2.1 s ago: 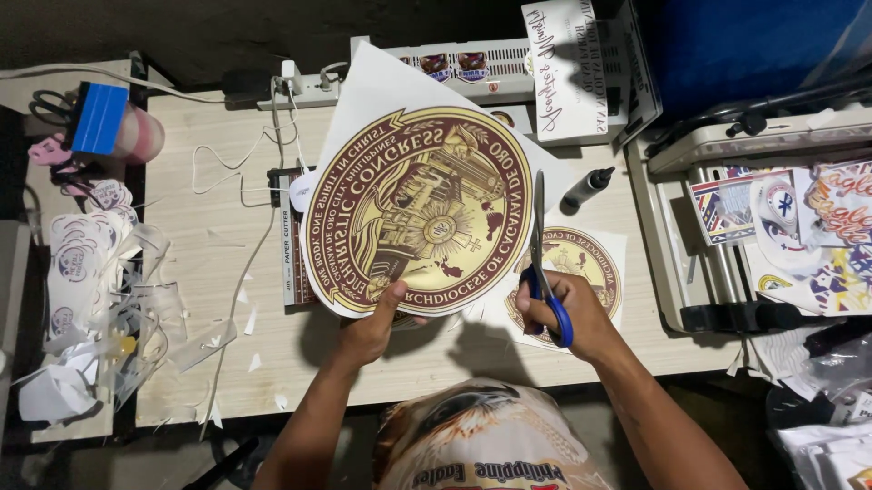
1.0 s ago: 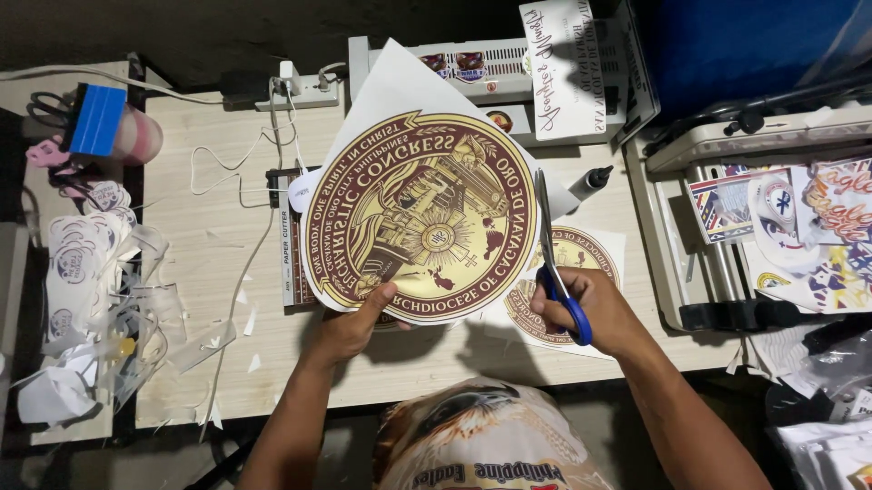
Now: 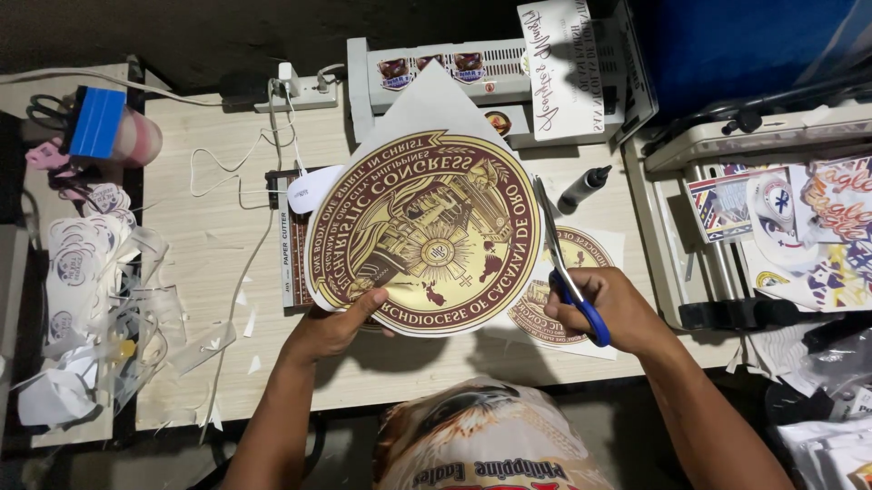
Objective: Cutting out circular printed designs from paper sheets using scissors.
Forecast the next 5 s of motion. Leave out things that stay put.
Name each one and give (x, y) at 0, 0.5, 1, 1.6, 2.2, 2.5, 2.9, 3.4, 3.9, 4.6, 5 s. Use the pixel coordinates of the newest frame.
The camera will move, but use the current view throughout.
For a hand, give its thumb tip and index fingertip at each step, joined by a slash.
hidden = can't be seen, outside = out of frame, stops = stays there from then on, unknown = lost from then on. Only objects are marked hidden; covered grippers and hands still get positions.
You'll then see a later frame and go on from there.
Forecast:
blue-handled scissors: (560, 269) (564, 270) (594, 235) (592, 227) (518, 276) (518, 272) (520, 271) (527, 271) (533, 266) (544, 267) (546, 267)
paper sheet with round gold seal: (424, 231) (422, 234) (459, 298) (450, 234) (399, 206) (407, 211) (407, 213) (401, 208) (412, 214) (408, 216) (411, 222)
left hand: (381, 291)/(395, 280) (377, 289)/(389, 279) (391, 315)/(398, 278) (432, 303)/(448, 294) (395, 278)/(407, 277) (401, 282)/(425, 296) (405, 286)/(421, 292) (390, 284)/(393, 273) (390, 287)/(392, 273) (382, 283)/(385, 270) (382, 288)/(386, 273)
right hand: (547, 310)/(555, 314) (552, 309)/(570, 319) (555, 278)/(556, 262) (547, 249)/(549, 254) (497, 310)/(498, 306) (496, 304)/(497, 303) (497, 301)/(500, 309) (508, 300)/(515, 312) (513, 299)/(518, 306) (529, 301)/(542, 312) (531, 307)/(538, 309)

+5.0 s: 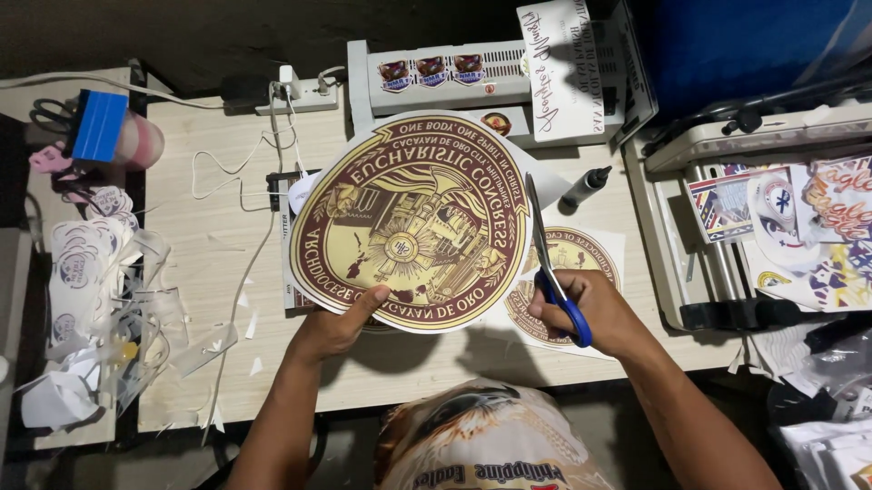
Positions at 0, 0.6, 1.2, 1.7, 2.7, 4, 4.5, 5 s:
blue-handled scissors: (546, 268) (553, 266) (557, 266) (560, 267) (577, 256) (583, 242) (533, 261) (562, 261)
paper sheet with round gold seal: (411, 223) (413, 228) (417, 242) (416, 247) (435, 269) (439, 267) (437, 282) (371, 267)
left hand: (383, 290)/(387, 274) (381, 291)/(386, 278) (380, 295)/(387, 277) (379, 296)/(382, 277) (382, 307)/(392, 291) (389, 309)/(400, 289) (380, 299)/(390, 292) (317, 280)/(313, 272)
right hand: (532, 308)/(539, 310) (537, 302)/(550, 308) (544, 307)/(553, 310) (550, 305)/(563, 312) (569, 304)/(578, 296) (563, 285)/(565, 274) (512, 286)/(515, 288) (543, 282)/(555, 282)

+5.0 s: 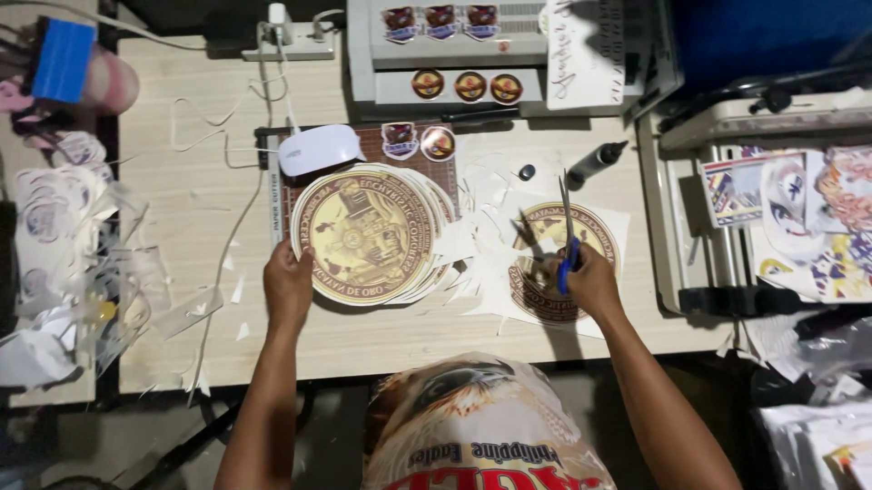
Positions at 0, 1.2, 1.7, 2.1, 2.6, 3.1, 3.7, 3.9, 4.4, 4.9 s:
blue-handled scissors: (568, 241) (615, 208) (625, 217) (694, 209) (712, 164) (660, 129) (509, 264) (508, 259) stops
paper sheet with round gold seal: (561, 257) (561, 257) (576, 257) (614, 234) (579, 254) (530, 249) (396, 184) (404, 187) stops
left hand: (311, 248)/(306, 239) (414, 274)/(410, 257) (423, 276)/(421, 257) (437, 276)/(436, 256) (484, 276)/(466, 233) (467, 282)/(466, 288) (394, 265)/(413, 270) (401, 268)/(426, 276) (411, 273)/(437, 285) (412, 275)/(433, 275)
right hand: (547, 262)/(559, 262) (629, 225)/(629, 214) (649, 236)/(647, 226) (715, 236)/(716, 217) (700, 194)/(687, 171) (623, 172)/(629, 143) (489, 294)/(490, 293) (485, 291)/(488, 294) (487, 287)/(489, 292) (489, 284)/(494, 296)

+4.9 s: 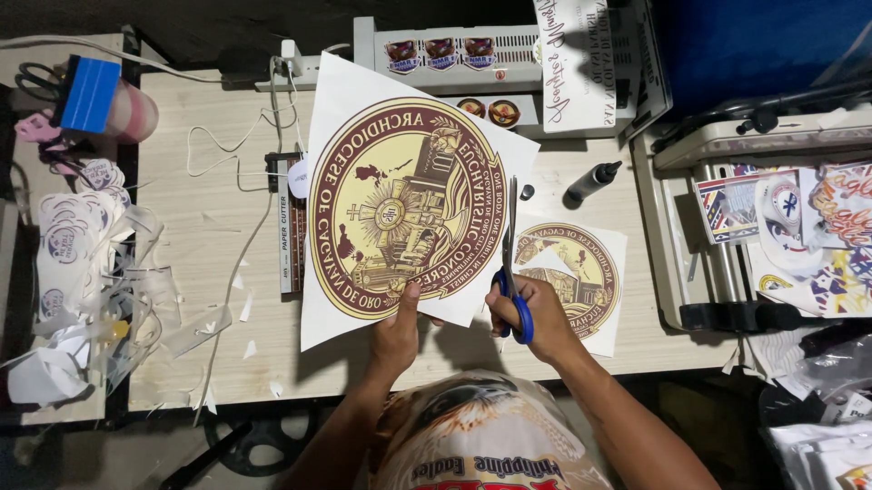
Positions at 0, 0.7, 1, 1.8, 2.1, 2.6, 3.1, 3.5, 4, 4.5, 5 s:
blue-handled scissors: (508, 268) (525, 266) (529, 262) (540, 264) (545, 260) (550, 261) (557, 265) (568, 261) (591, 226) (567, 229) (519, 269)
paper sheet with round gold seal: (406, 207) (416, 205) (422, 207) (417, 204) (423, 215) (424, 216) (421, 214) (428, 229) (468, 225) (434, 203) (407, 199)
left hand: (413, 287)/(433, 288) (406, 287)/(420, 283) (408, 286)/(421, 288) (394, 287)/(408, 289) (392, 287)/(402, 274) (390, 284)/(399, 269) (385, 286)/(403, 282) (383, 293)/(395, 277) (314, 291)/(382, 236) (434, 287)/(437, 321) (407, 277)/(428, 275)
right hand: (487, 296)/(492, 308) (504, 295)/(508, 305) (506, 290)/(512, 300) (524, 298)/(532, 305) (524, 294)/(531, 297) (532, 292)/(542, 302) (539, 297)/(553, 309) (550, 303)/(553, 295) (547, 250)/(547, 253) (531, 259)/(529, 249) (497, 300)/(498, 297)

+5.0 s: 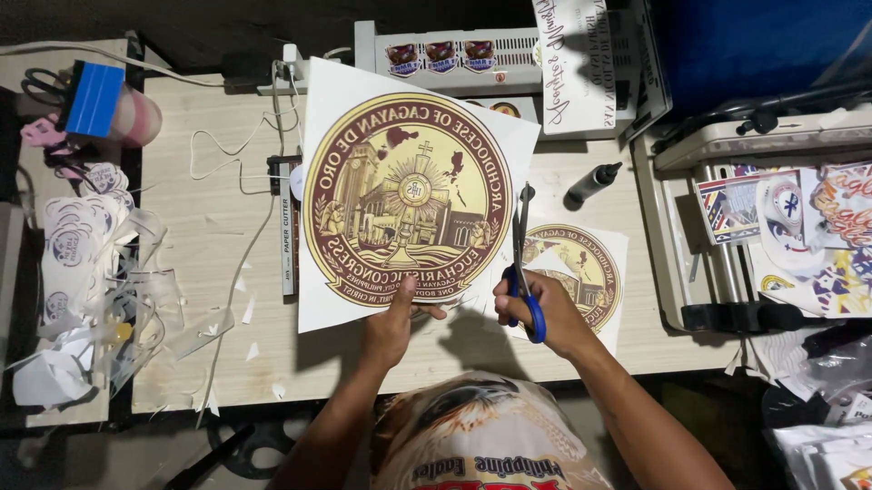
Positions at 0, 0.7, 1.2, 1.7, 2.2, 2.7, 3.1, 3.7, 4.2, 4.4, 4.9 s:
blue-handled scissors: (519, 269) (522, 266) (529, 266) (534, 267) (535, 264) (541, 264) (551, 266) (555, 264) (561, 267) stops
paper sheet with round gold seal: (407, 200) (419, 203) (417, 195) (425, 200) (427, 211) (423, 211) (418, 211) (426, 223) (431, 234) stops
left hand: (408, 278)/(428, 276) (416, 282)/(434, 276) (403, 272)/(422, 273) (400, 273)/(416, 270) (403, 277)/(422, 280) (399, 278)/(423, 282) (390, 279)/(408, 287) (394, 286)/(415, 298) (394, 291)/(408, 306) (392, 291)/(405, 305) (385, 294)/(396, 299)
right hand: (497, 301)/(498, 298) (500, 293)/(502, 300) (511, 296)/(518, 308) (515, 301)/(521, 307) (517, 296)/(520, 301) (523, 295)/(531, 304) (533, 300)/(542, 304) (536, 295)/(549, 305) (543, 302)/(555, 307) (543, 301)/(555, 305) (550, 303)/(565, 312)

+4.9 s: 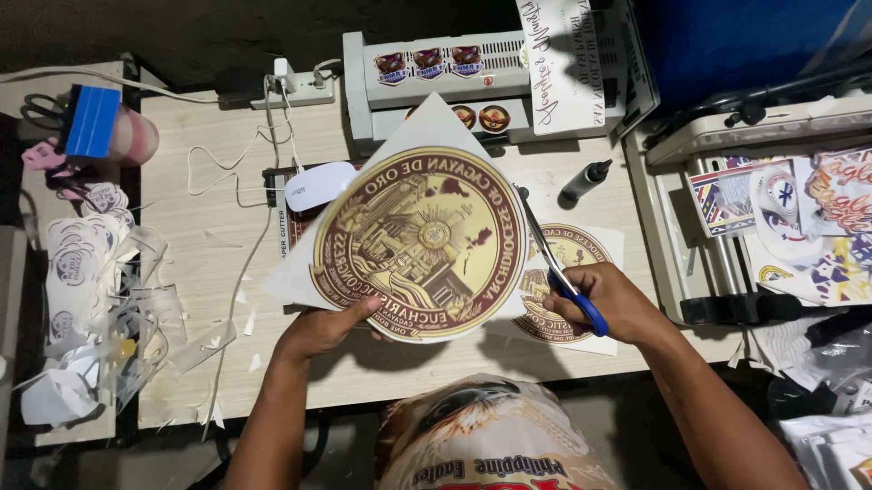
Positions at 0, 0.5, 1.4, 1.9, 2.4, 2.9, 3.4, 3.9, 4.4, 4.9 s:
blue-handled scissors: (556, 267) (571, 232) (560, 229) (517, 274) (518, 271) (523, 270) (532, 271) (534, 268) (544, 268) (548, 264)
paper sheet with round gold seal: (418, 242) (467, 286) (430, 228) (416, 220) (420, 224) (410, 220) (411, 223) (417, 229) (413, 227) (421, 236)
left hand: (379, 300)/(391, 305) (405, 318)/(415, 297) (424, 292)/(443, 293) (409, 286)/(435, 289) (420, 292)/(444, 293) (409, 288)/(435, 292) (401, 289)/(427, 295) (403, 294)/(427, 294) (399, 295)/(422, 296) (400, 299)/(421, 305)
right hand: (543, 302)/(559, 311) (540, 262)/(539, 258) (528, 259)/(525, 255) (499, 307)/(501, 305) (496, 301)/(499, 307) (507, 301)/(514, 310) (516, 307)/(523, 312) (520, 301)/(526, 308) (530, 302)/(542, 312) (533, 303)/(543, 306)

